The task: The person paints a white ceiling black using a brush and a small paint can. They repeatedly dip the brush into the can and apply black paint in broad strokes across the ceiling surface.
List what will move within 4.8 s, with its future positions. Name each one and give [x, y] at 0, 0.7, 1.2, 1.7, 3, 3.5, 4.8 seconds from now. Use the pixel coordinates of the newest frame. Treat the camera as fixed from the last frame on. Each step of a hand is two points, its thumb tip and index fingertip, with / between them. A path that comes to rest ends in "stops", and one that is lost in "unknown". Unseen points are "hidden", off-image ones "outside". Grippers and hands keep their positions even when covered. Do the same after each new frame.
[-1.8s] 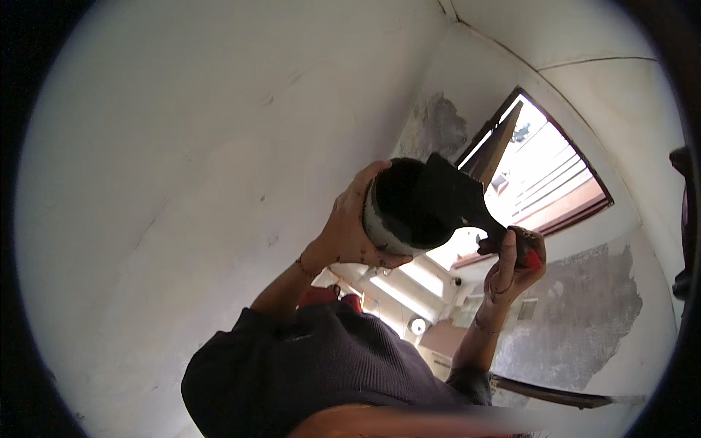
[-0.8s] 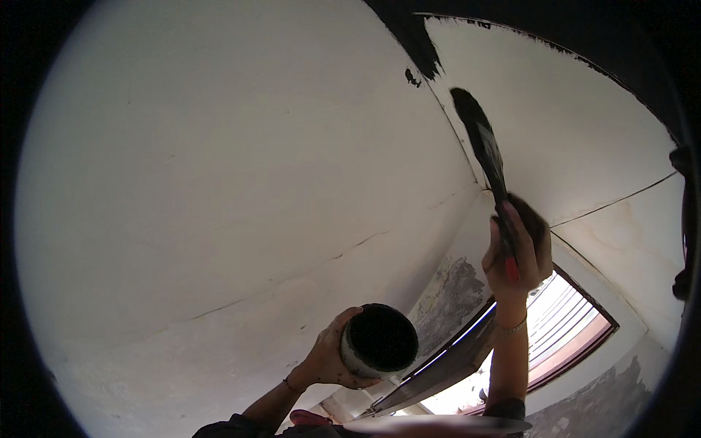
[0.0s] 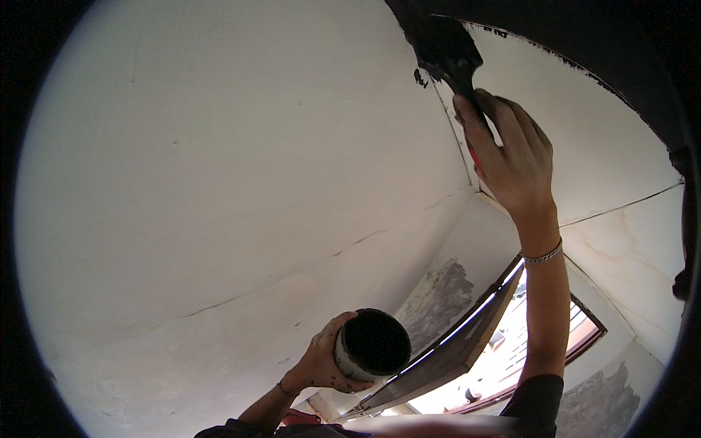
black paintbrush with red-tipped handle: [462, 88] [484, 87] [592, 146] [663, 255] [590, 137] [625, 178] [413, 57]
small can of black paint: [372, 345] [371, 344] [368, 339] [359, 340] [331, 330] hidden [288, 320]
left hand: [368, 386]/[354, 313] [362, 384]/[359, 311] [354, 379]/[360, 303] [343, 383]/[351, 304] [331, 376]/[313, 291] unknown
right hand: [472, 116]/[458, 98] [480, 109]/[471, 91] [589, 184]/[588, 164] [632, 287]/[657, 298] [598, 148]/[584, 166] [605, 187]/[615, 208] [406, 56]/[403, 76]

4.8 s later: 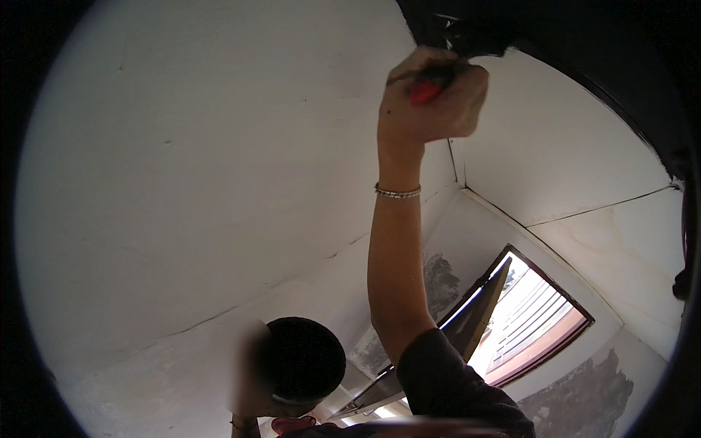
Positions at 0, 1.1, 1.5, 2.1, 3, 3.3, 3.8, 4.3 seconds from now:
black paintbrush with red-tipped handle: [458, 53] [474, 92] [444, 83] [462, 83] [472, 121] [466, 82] [474, 105] [481, 115]
small can of black paint: [301, 361] [314, 370] [313, 370] [312, 362] [315, 361] [316, 360] [317, 362] hidden
left hand: [318, 406]/[262, 328] [318, 411]/[264, 339] [323, 411]/[274, 340] [320, 408]/[270, 329] unknown
right hand: [447, 51]/[444, 75] [495, 99]/[493, 109] [436, 101]/[439, 89] [456, 98]/[464, 106] [471, 132]/[478, 133] [462, 84]/[470, 82] [476, 122]/[481, 119] [482, 133]/[488, 136]

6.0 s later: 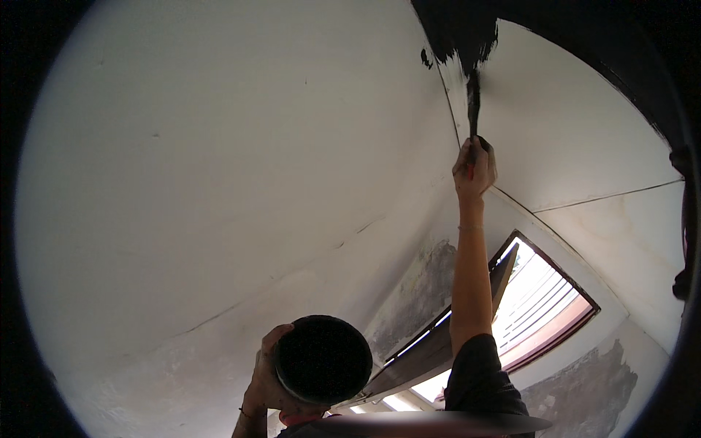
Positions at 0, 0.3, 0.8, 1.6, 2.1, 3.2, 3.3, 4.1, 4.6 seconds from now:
black paintbrush with red-tipped handle: [473, 118] [466, 96] [476, 103] [467, 99] [500, 94] [408, 306] [403, 311] [432, 290] [434, 301]
small can of black paint: [322, 360] [321, 360] [323, 361] [325, 362] [326, 361] [378, 326] [377, 329] [379, 314] [374, 315]
left hand: [316, 392]/[285, 328] [314, 388]/[287, 332] [311, 375]/[293, 335] [281, 321]/[301, 320] [281, 326]/[285, 319] [377, 370]/[353, 295] [377, 371]/[355, 295] [374, 358]/[359, 277] [367, 356]/[360, 282]
right hand: [467, 136]/[475, 136] [466, 115]/[473, 113] [475, 127]/[481, 125] [469, 117]/[475, 114] [498, 112]/[509, 112] [417, 314]/[419, 300] [411, 318]/[413, 304] [458, 279]/[456, 273] [453, 286]/[454, 287]

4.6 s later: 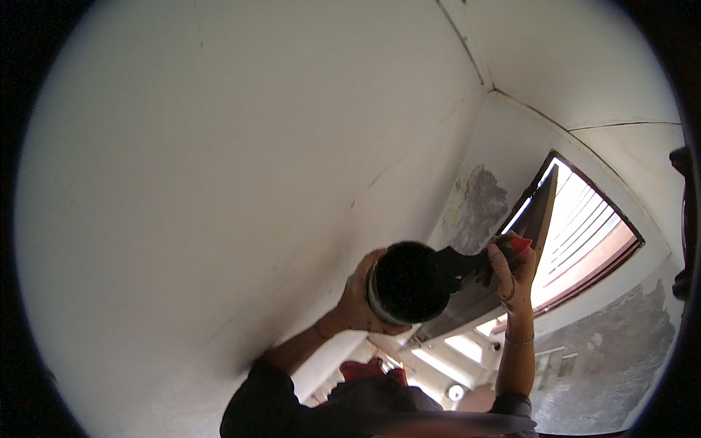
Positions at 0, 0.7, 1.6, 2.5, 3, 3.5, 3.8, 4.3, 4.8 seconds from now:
black paintbrush with red-tipped handle: [473, 264] [516, 110] [495, 62] [488, 53] [491, 58] [489, 67] [485, 45] [500, 54] [483, 40]
small can of black paint: [407, 284] [385, 290] [387, 293] [387, 296] [384, 296] [385, 296] [386, 295] [386, 292] hidden
left hand: [406, 329]/[386, 249] [384, 339]/[353, 257] [383, 341]/[358, 256] [380, 348]/[359, 256] [378, 344]/[357, 256] [376, 349]/[356, 259] [376, 348]/[360, 256] [377, 341]/[359, 254] unknown
right hand: [495, 245]/[495, 243] [530, 134]/[525, 126] [511, 79]/[505, 75] [500, 71]/[494, 67] [509, 81]/[501, 72] [509, 88]/[503, 82] [495, 48]/[492, 47] [508, 71]/[511, 65] [487, 64]/[489, 51]

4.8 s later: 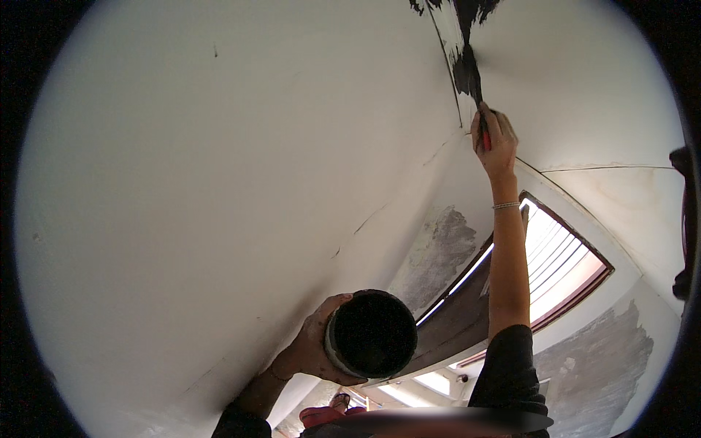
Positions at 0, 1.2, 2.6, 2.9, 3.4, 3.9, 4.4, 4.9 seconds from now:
black paintbrush with red-tipped handle: [476, 92] [468, 59] [469, 56] [475, 107] [470, 64] [494, 81] [493, 93] [493, 91]
right hand: [477, 115]/[481, 103] [467, 87]/[470, 69] [471, 83]/[474, 66] [477, 124]/[480, 111] [467, 90]/[470, 70] [492, 104]/[499, 86] [496, 112]/[502, 102] [499, 105]/[502, 97]

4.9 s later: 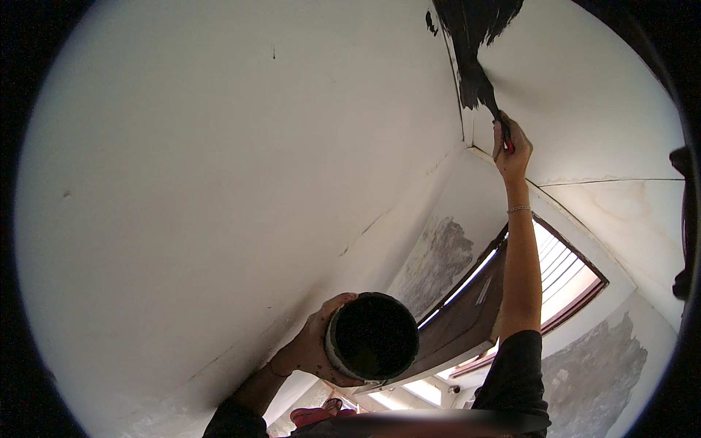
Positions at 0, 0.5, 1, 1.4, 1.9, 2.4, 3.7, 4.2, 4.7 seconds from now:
black paintbrush with red-tipped handle: [493, 107] [505, 97] [501, 98] [481, 95] [518, 79] [506, 56] [501, 82] [519, 116] [516, 115]
right hand: [498, 120]/[501, 113] [509, 117]/[514, 106] [502, 111]/[507, 100] [481, 110]/[485, 98] [533, 88]/[536, 84] [520, 62]/[521, 62] [512, 89]/[512, 88] [531, 130]/[531, 122] [552, 115]/[546, 94]

